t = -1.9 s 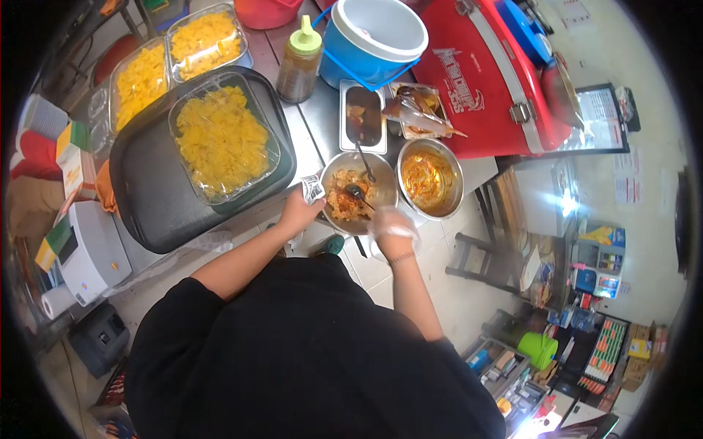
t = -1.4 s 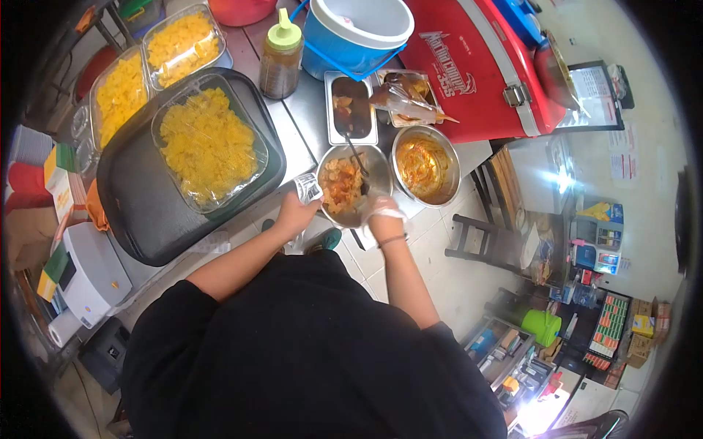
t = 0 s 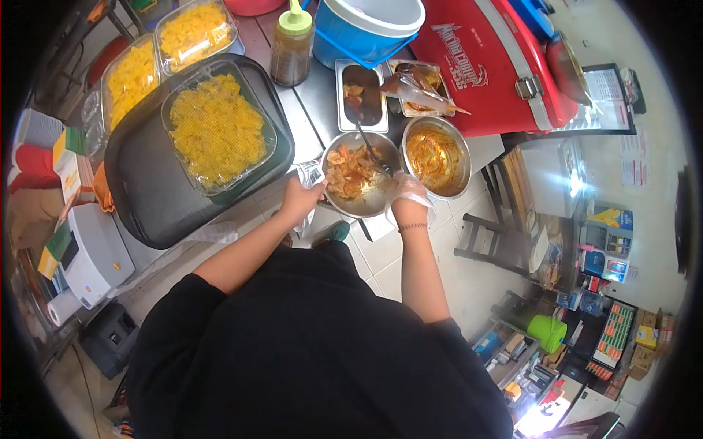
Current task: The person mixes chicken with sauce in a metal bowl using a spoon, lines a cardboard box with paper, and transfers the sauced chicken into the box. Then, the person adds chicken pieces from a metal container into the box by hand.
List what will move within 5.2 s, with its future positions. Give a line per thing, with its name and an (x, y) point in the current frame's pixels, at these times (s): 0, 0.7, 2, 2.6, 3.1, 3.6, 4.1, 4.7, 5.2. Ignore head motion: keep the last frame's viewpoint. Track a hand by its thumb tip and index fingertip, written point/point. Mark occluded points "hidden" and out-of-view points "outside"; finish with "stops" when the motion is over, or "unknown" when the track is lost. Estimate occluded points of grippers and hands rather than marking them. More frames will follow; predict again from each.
black long-handled spoon: (381, 165) (388, 164) (364, 194) (363, 167) (372, 201) (368, 170) (364, 197) (364, 192) (361, 176)
left hand: (325, 185)/(320, 171) (326, 183)/(323, 183) (326, 177)/(322, 172) (328, 185)/(328, 188) (324, 182)/(326, 185) (329, 188)/(330, 187) (329, 185)/(328, 183) (329, 182)/(327, 170) (328, 171)/(326, 164)
right hand: (388, 184)/(388, 183) (389, 173)/(390, 174) (380, 199)/(380, 197) (375, 180)/(380, 177) (386, 212)/(383, 203) (380, 179)/(381, 177) (376, 213)/(376, 207) (376, 199)/(376, 198) (379, 179)/(378, 178)

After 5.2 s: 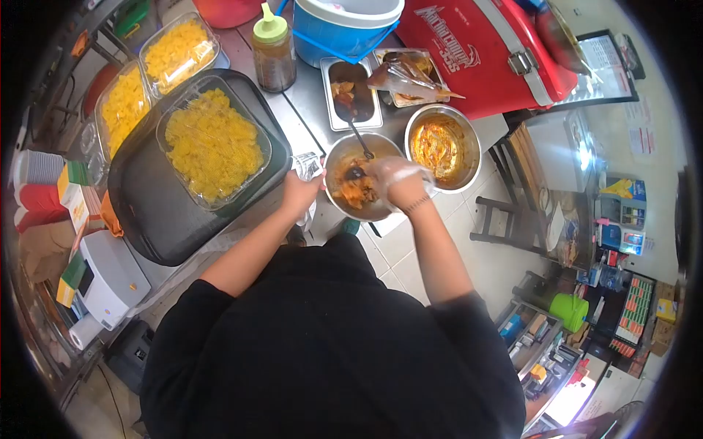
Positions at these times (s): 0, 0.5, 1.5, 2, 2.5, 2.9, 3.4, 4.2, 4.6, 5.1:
black long-handled spoon: (359, 173) (380, 176) (370, 189) (367, 177) (361, 187) (359, 177) (374, 194) (354, 193) (358, 187) (354, 172)
right hand: (378, 174)/(377, 174) (389, 184)/(389, 186) (382, 201)/(383, 198) (383, 179)/(381, 176) (381, 194)/(381, 191) (379, 174)/(378, 167) (385, 202)/(383, 203) (370, 204)/(367, 202) (372, 197)/(371, 197) (374, 175)/(376, 172)

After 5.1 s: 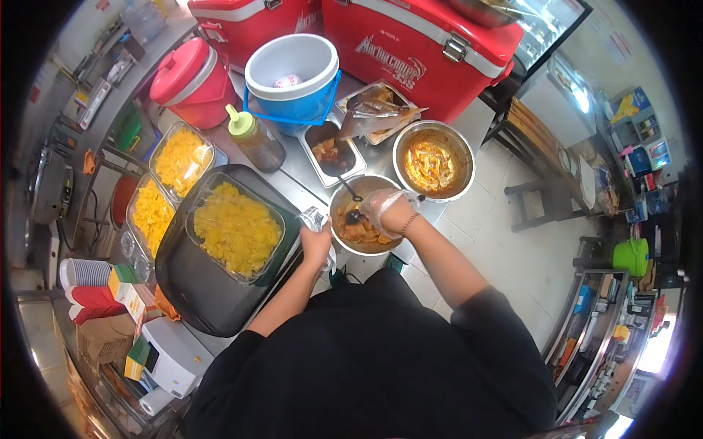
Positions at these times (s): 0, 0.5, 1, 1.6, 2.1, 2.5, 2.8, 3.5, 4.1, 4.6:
black long-handled spoon: (357, 216) (370, 214) (372, 209) (379, 210) (372, 223) (381, 194) (381, 200) (367, 216) (379, 199) (372, 236)
printed paper receipt: (314, 221) (314, 224) (332, 232) (328, 231) (327, 230) (313, 224) (307, 221) (316, 219) stops
left hand: (330, 219)/(329, 220) (330, 220)/(329, 222) (349, 231)/(347, 233) (346, 232)/(344, 234) (344, 230)/(340, 230) (328, 224)/(325, 215) (322, 220)/(321, 214) (331, 220)/(329, 218) stops
right hand: (375, 213)/(376, 210) (387, 215)/(385, 214) (387, 218)/(382, 214) (386, 225)/(386, 219) (384, 227)/(384, 223) (390, 207)/(391, 204) (397, 206)/(397, 203) (385, 213)/(379, 211) (385, 209)/(384, 205) (382, 234)/(381, 231)

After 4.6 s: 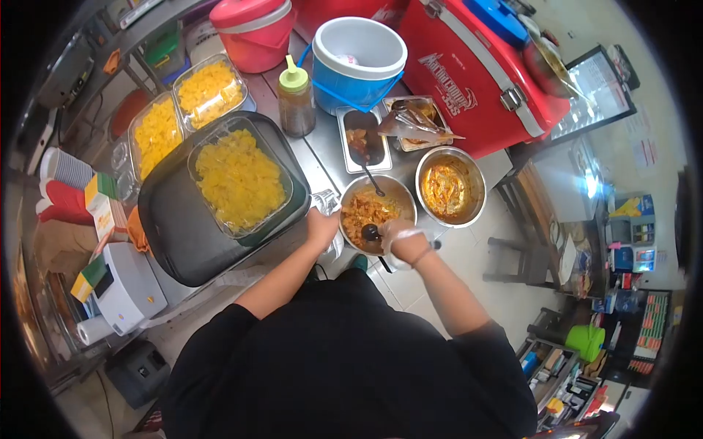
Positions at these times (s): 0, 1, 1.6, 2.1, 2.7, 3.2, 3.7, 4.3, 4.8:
metal bowl of sauced chicken: (377, 215) (384, 208) (377, 213) (385, 210) (386, 210) stops
black long-handled spoon: (375, 234) (377, 213) (402, 197) (377, 231) (392, 208) (396, 203) (414, 191) (391, 222) (407, 192)
printed paper receipt: (325, 204) (333, 210) (327, 223) (336, 219) (337, 219) (340, 233) stops
left hand: (339, 208)/(337, 202) (347, 209)/(344, 204) (342, 221)/(340, 214) (350, 217)/(348, 211) (354, 219)/(351, 210) (341, 207)/(353, 205) (340, 211)/(349, 205) (343, 205)/(353, 202) (343, 205)/(350, 201)
right hand: (384, 235)/(384, 232) (392, 218)/(388, 212) (411, 211)/(411, 204) (387, 242)/(389, 237) (398, 226)/(399, 221) (405, 217)/(403, 214) (419, 203)/(419, 201) (403, 226)/(403, 224) (413, 204)/(412, 200)

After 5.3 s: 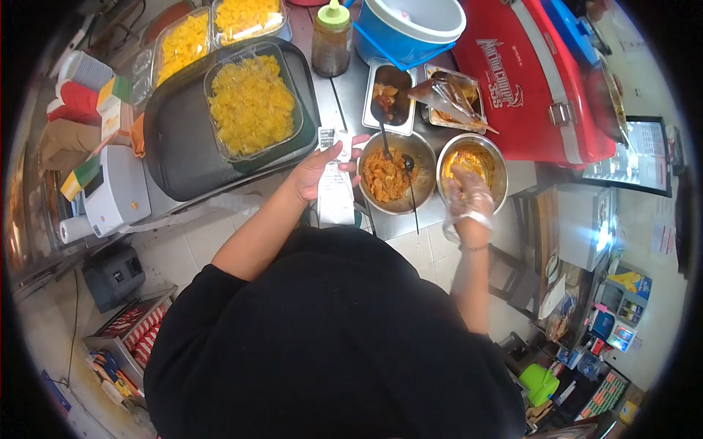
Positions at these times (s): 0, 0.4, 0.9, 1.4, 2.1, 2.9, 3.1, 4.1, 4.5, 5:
printed paper receipt: (335, 178) (378, 164) (464, 89) (487, 2) (489, 2) (219, 382) (270, 429) outside outside outside
white lining paper sheet: hidden hidden (557, 11) (557, 11) (549, 17) (217, 434) outside outside outside outside
left hand: (338, 143)/(367, 140) (386, 126)/(415, 119) (495, 56)/(489, 40) outside (513, 4)/outside (235, 379)/(207, 379) (274, 426)/(258, 432) outside outside outside
right hand: (453, 180)/(456, 171) (533, 175)/(536, 163) (528, 197)/(537, 187) (523, 223)/(532, 217) (495, 220)/(503, 211) (340, 377)/(318, 333) (263, 426)/(239, 415) outside outside outside

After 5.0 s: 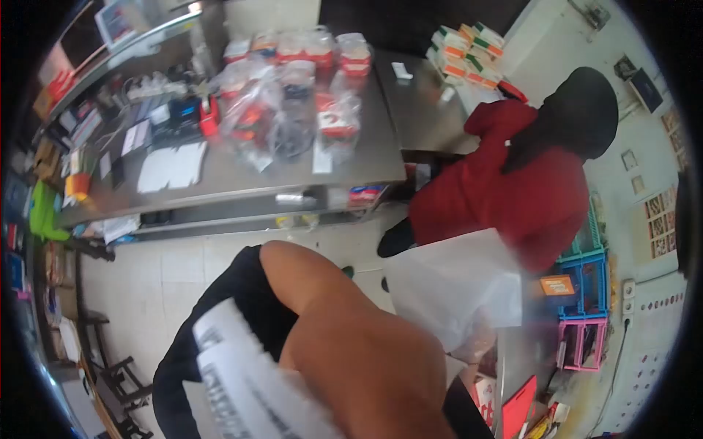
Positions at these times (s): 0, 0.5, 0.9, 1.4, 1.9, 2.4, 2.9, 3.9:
printed paper receipt: (247, 373) (400, 74) (432, 73) (455, 71) (506, 164) (540, 341) (532, 413) (538, 388)
white lining paper sheet: (456, 291) (559, 252) (580, 207) (601, 124) (551, 267) (510, 406) (509, 426) outside
printed cardboard food box: (450, 69) (450, 69) (450, 69) (457, 59) (458, 121) (528, 367) (521, 414) (514, 401)
left hand: outside/(420, 384) (411, 56)/(415, 66) (443, 62)/(434, 72) (454, 49)/(455, 56) (510, 116)/(513, 115) (529, 355)/(539, 352) (521, 420)/(539, 414) (535, 395)/(533, 392)
right hand: (478, 313)/(480, 307) (561, 273)/(562, 276) (520, 87)/(524, 89) (551, 116)/(555, 118) (563, 312)/(565, 318) (518, 403)/(522, 409) (510, 419)/(511, 428) outside

